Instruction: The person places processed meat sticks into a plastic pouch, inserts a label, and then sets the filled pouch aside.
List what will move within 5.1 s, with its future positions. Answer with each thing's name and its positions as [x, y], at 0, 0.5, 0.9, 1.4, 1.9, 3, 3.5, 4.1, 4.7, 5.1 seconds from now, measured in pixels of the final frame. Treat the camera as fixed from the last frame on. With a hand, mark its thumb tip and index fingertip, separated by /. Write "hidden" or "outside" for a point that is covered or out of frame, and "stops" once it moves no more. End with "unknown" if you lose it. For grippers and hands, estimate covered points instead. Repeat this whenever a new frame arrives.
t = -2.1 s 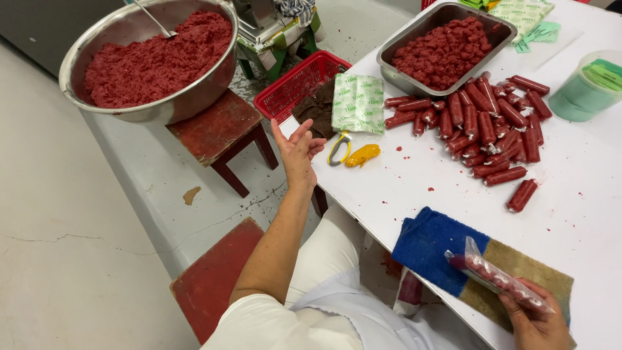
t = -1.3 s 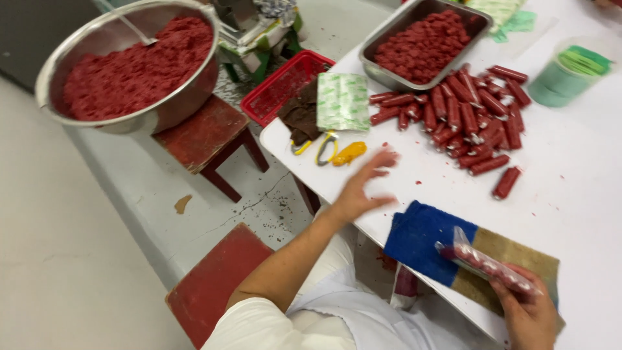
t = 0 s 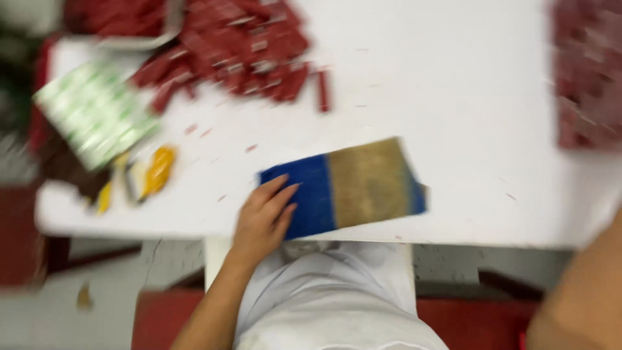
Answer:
clear plastic pouch: hidden hidden hidden hidden [325, 239] [366, 179] [355, 175] [372, 154] [389, 141] [378, 146]
left hand: [291, 205]/[294, 187] [138, 178]/[142, 177] [123, 148]/[121, 137] [123, 157]/[129, 146] [248, 239]/[277, 193] [352, 196]/[346, 197] [350, 212]/[349, 209] [326, 218]/[306, 165] [329, 204]/[322, 169] [330, 153]/[326, 139]

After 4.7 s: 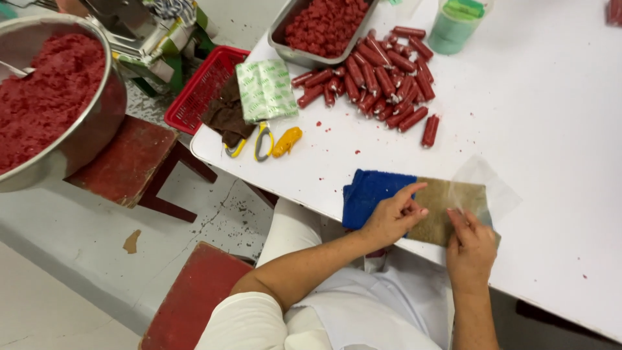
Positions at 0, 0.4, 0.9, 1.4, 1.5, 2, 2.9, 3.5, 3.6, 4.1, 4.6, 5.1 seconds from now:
red wrapped meat stick: [430, 131] [430, 131] [430, 164] [411, 196] stops
red wrapped meat stick: [413, 120] [413, 120] [413, 120] [413, 120] [413, 120] [415, 119] [411, 149] [408, 148] [408, 148] [412, 145] [399, 186] [398, 185]
red wrapped meat stick: [399, 116] [399, 116] [399, 116] [399, 116] [399, 116] [400, 123] [400, 136] [398, 136] [398, 136] [404, 135] [391, 175] [386, 167]
left hand: [425, 214]/[426, 186] [433, 180]/[433, 169] [429, 173]/[433, 159] [406, 206]/[423, 192] [408, 205]/[425, 190] [413, 125]/[420, 119] [405, 157]/[408, 138] [227, 101]/[214, 91] [321, 120]/[319, 109] [406, 153]/[421, 138] [393, 181]/[398, 164] [388, 172]/[392, 160]
right hand: [458, 229]/[449, 212] [447, 224]/[442, 213] [452, 225]/[451, 214] [451, 225]/[452, 214] [451, 223]/[452, 212] [455, 220]/[455, 210] [456, 223]/[454, 212] [452, 221]/[453, 210] stops

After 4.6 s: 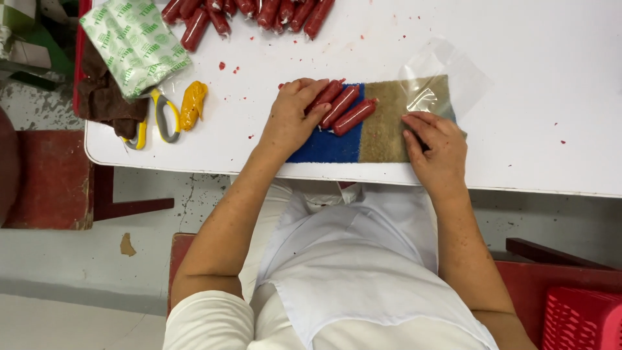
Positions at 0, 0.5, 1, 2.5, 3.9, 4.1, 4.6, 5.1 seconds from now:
red wrapped meat stick: [354, 117] [354, 117] [356, 116] [359, 126] [359, 126] [359, 126] [365, 128] [362, 134]
red wrapped meat stick: [339, 106] [338, 104] [338, 104] [346, 81] [350, 75] [338, 77] [357, 113] [348, 119]
red wrapped meat stick: [324, 97] [313, 89] [314, 92] [333, 69] [339, 62] [336, 38] stops
left hand: [328, 103]/[328, 79] [319, 95]/[318, 77] [352, 127]/[354, 111] [348, 83]/[343, 53] [350, 90]/[357, 68] [343, 91]/[345, 66] [365, 123]/[361, 102] outside

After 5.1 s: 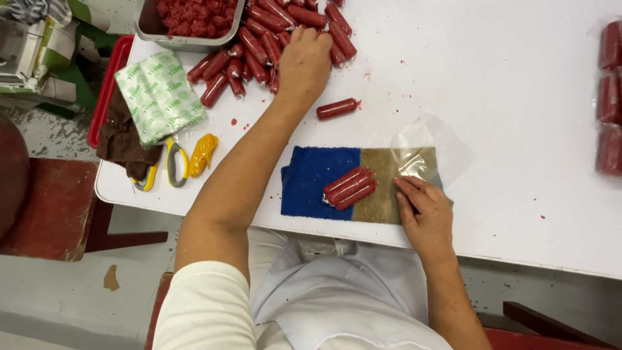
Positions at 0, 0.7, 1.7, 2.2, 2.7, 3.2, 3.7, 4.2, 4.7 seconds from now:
clear plastic pouch: [431, 154] [431, 154] [432, 157] [403, 193] [420, 207] [413, 213] [405, 218] [393, 214] [385, 209]
red wrapped meat stick: [355, 195] [355, 195] [343, 185] [369, 258] hidden hidden hidden hidden hidden
red wrapped meat stick: [349, 189] [349, 189] [338, 176] [363, 247] hidden hidden hidden hidden hidden
red wrapped meat stick: hidden [338, 140] [330, 160] [362, 227] [368, 224] [355, 218] [361, 210] [363, 207] hidden
left hand: [319, 53]/[325, 48] [337, 138]/[345, 119] [343, 183]/[347, 148] [363, 262]/[379, 216] [369, 246]/[376, 218] [364, 244]/[371, 196] [358, 247]/[372, 187] [363, 243]/[384, 188] [368, 236]/[380, 190]
right hand: [402, 194]/[396, 180] [410, 197]/[394, 181] [414, 193]/[414, 164] [393, 241]/[386, 197] [386, 238]/[370, 197] [374, 235]/[366, 195] [370, 237]/[370, 197] [379, 239]/[371, 200] [365, 243]/[347, 208]

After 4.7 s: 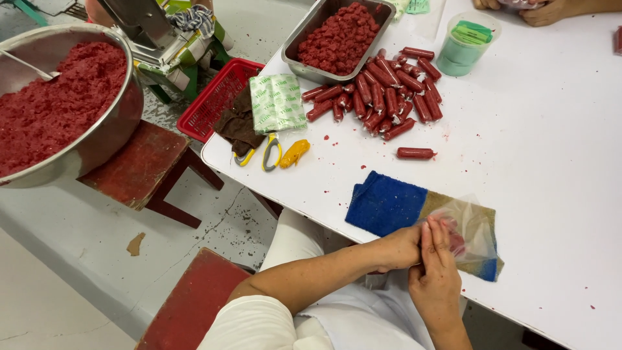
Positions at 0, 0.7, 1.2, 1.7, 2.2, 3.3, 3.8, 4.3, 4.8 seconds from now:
clear plastic pouch: [461, 231] [436, 230] [416, 213] [408, 218] [402, 218] [416, 215] [426, 216] [439, 216] [429, 219]
red wrapped meat stick: hidden hidden [375, 120] [375, 120] [377, 119] [423, 213] hidden hidden hidden
left hand: [435, 254]/[451, 222] [420, 252]/[438, 208] [423, 225]/[430, 214] [413, 238]/[425, 219] [372, 134]/[376, 117] [406, 225]/[412, 220] [404, 226]/[407, 226] [410, 210]/[399, 198] [388, 242]/[382, 245]
right hand: [425, 264]/[424, 224] [464, 243]/[472, 229] [445, 223]/[455, 209] [436, 226]/[438, 213] [438, 227]/[435, 203] [439, 232]/[439, 208] [460, 198]/[448, 177] [402, 233]/[413, 191] [408, 225]/[412, 211]

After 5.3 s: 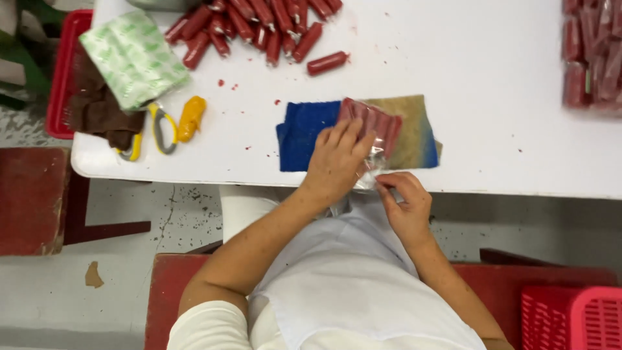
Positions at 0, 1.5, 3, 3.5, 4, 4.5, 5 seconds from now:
clear plastic pouch: [367, 142] [352, 142] [350, 136] [350, 136] [350, 136] [354, 142] [368, 146]
light green paper label: hidden hidden hidden hidden [352, 166] [314, 144] [386, 142]
left hand: [368, 159]/[372, 133] [361, 138]/[326, 95] [258, 142]/[259, 130] [288, 165]/[268, 128] [333, 174]/[325, 151] [304, 139]/[302, 138] [375, 134]/[373, 132]
right hand: [376, 185]/[376, 180] [354, 180]/[372, 125] unknown

